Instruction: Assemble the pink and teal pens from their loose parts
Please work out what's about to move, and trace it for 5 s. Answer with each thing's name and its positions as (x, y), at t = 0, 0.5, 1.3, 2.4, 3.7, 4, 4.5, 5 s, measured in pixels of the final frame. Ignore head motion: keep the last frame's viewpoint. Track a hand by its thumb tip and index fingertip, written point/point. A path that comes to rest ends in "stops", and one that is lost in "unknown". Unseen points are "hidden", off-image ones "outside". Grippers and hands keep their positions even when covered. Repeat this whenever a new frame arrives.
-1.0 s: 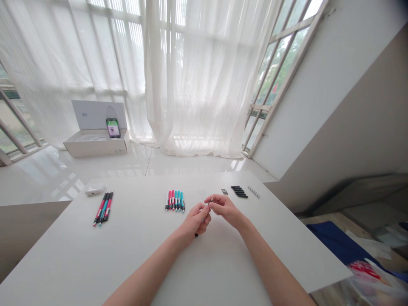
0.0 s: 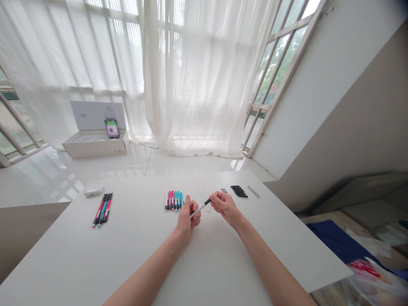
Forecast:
white pen with black grip: (201, 208) (206, 213) (203, 216) (206, 215) (210, 214) (212, 213) (210, 209) (214, 220)
silver cone pen tip: (259, 196) (259, 196) (259, 196) (215, 197) (219, 195) (220, 195) (220, 195) (220, 198)
left hand: (189, 195)/(194, 211) (211, 208)/(211, 208) (206, 215)/(208, 211) (210, 209)/(211, 212) (212, 208)/(214, 216) (212, 209)/(215, 219) (216, 214)/(213, 219) (219, 218)/(213, 223)
right hand: (211, 196)/(214, 203) (216, 192)/(215, 196) (256, 195)/(262, 194) (218, 194)/(215, 197) (218, 194)/(219, 198) stops

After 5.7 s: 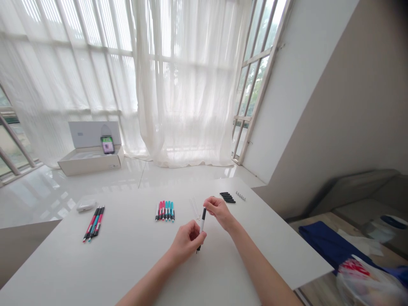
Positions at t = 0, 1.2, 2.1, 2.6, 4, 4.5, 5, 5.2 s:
white pen with black grip: (201, 229) (114, 212) (109, 222) stops
white pen barrel with black clicker: (157, 212) (157, 212) (156, 213) (144, 216) (184, 228) stops
left hand: (206, 233)/(199, 238) (111, 220)/(116, 213) (155, 220)/(157, 217) (142, 218)/(144, 220) (190, 218)/(191, 222) (191, 221)/(194, 224) (193, 218)/(192, 224) (193, 217)/(192, 225)
right hand: (204, 204)/(206, 208) (199, 214)/(197, 215) (199, 204)/(197, 204) (199, 205)/(197, 206) (210, 207)/(206, 206) (204, 203)/(204, 205) (197, 199)/(198, 202) (197, 199)/(198, 202)

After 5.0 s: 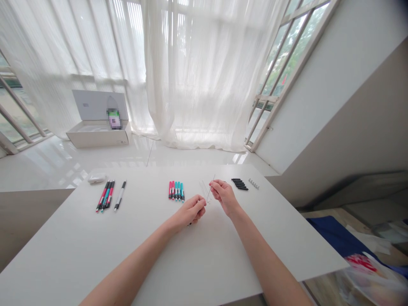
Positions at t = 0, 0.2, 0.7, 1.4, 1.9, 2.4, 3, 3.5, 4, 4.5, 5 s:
thin pen refill: (210, 189) (210, 188) (203, 192) (205, 191) (205, 191) (204, 193) stops
left hand: (206, 202)/(204, 207) (207, 201)/(204, 209) (203, 197)/(203, 204) (205, 197)/(207, 202) (204, 197)/(205, 202) (202, 195)/(203, 202) (204, 199)/(204, 204) stops
right hand: (211, 184)/(211, 187) (211, 183)/(211, 186) (202, 193)/(202, 197) (204, 191)/(207, 198) (203, 192)/(205, 198) (203, 192)/(207, 199) (206, 189)/(205, 192) (207, 186)/(206, 190) (205, 189)/(206, 194) stops

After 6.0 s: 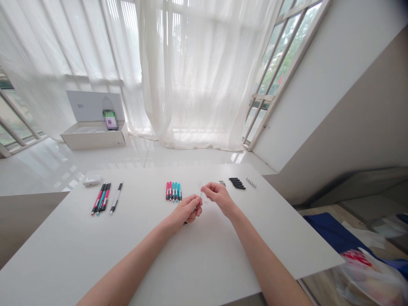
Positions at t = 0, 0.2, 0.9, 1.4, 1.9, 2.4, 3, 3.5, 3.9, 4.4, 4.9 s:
thin pen refill: (201, 196) (201, 196) (201, 194) (201, 195) (201, 195) (201, 194) (200, 190) (197, 189) (196, 190) (200, 192) (207, 197)
right hand: (202, 189)/(205, 194) (202, 189)/(206, 195) (203, 187)/(207, 192) (202, 188)/(208, 195) (202, 189)/(209, 195) (203, 188)/(205, 193) (225, 175)/(222, 182) (250, 184)/(249, 184) (243, 186)/(242, 184) (227, 190)/(225, 188) (221, 192)/(222, 193)

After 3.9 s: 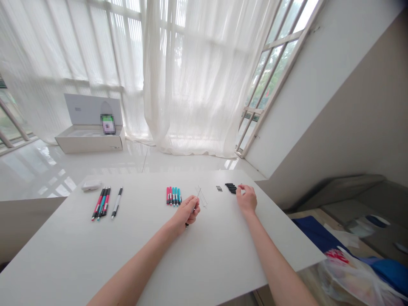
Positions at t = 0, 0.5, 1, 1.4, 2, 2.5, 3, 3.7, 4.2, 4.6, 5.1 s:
thin pen refill: (198, 195) (201, 196) (208, 202) (206, 201) (207, 201) (206, 201) (205, 203) (206, 201) (207, 202) stops
small metal spring: hidden (221, 193) (219, 196) (209, 198) (211, 195) (208, 199) (207, 201) (207, 200) (208, 200) (209, 202) (210, 203)
black pen grip section: (235, 193) (235, 193) (235, 193) (235, 193) (235, 193) (235, 193) (235, 193) (235, 193) (238, 197) (219, 194) (218, 199)
left hand: (200, 201)/(196, 207) (202, 203)/(198, 209) (205, 206)/(203, 214) (205, 206)/(203, 213) (206, 206)/(202, 214) (205, 206)/(202, 214) (206, 205)/(207, 208) (205, 205)/(207, 209) (205, 206)/(207, 209) stops
right hand: (239, 191)/(237, 189) (224, 195)/(222, 193) (219, 197)/(220, 198) (212, 196)/(212, 197) (215, 191)/(215, 193) (210, 196)/(210, 198) (211, 198)/(210, 200) (242, 196)/(240, 194) (240, 199)/(239, 197) (221, 196)/(219, 195) (220, 200)/(218, 199)

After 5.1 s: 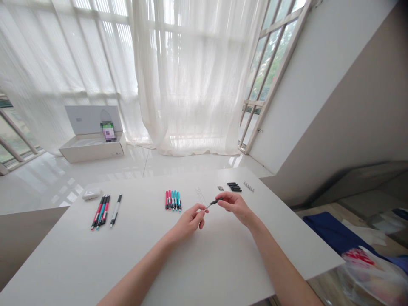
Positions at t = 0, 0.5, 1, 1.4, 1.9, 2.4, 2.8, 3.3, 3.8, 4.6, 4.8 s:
black pen grip section: (214, 202) (210, 208) (207, 212) (208, 213) (209, 214) (209, 215) (211, 212) (211, 212) (209, 214) (205, 209) (204, 209)
right hand: (218, 203)/(217, 201) (212, 210)/(211, 209) (206, 211)/(211, 214) (209, 207)/(217, 213) (210, 209)/(217, 216) (209, 211)/(214, 215) (209, 213)/(209, 212) (208, 212)/(209, 212) (209, 213)/(210, 213) (253, 191)/(255, 188) (252, 192)/(258, 189)

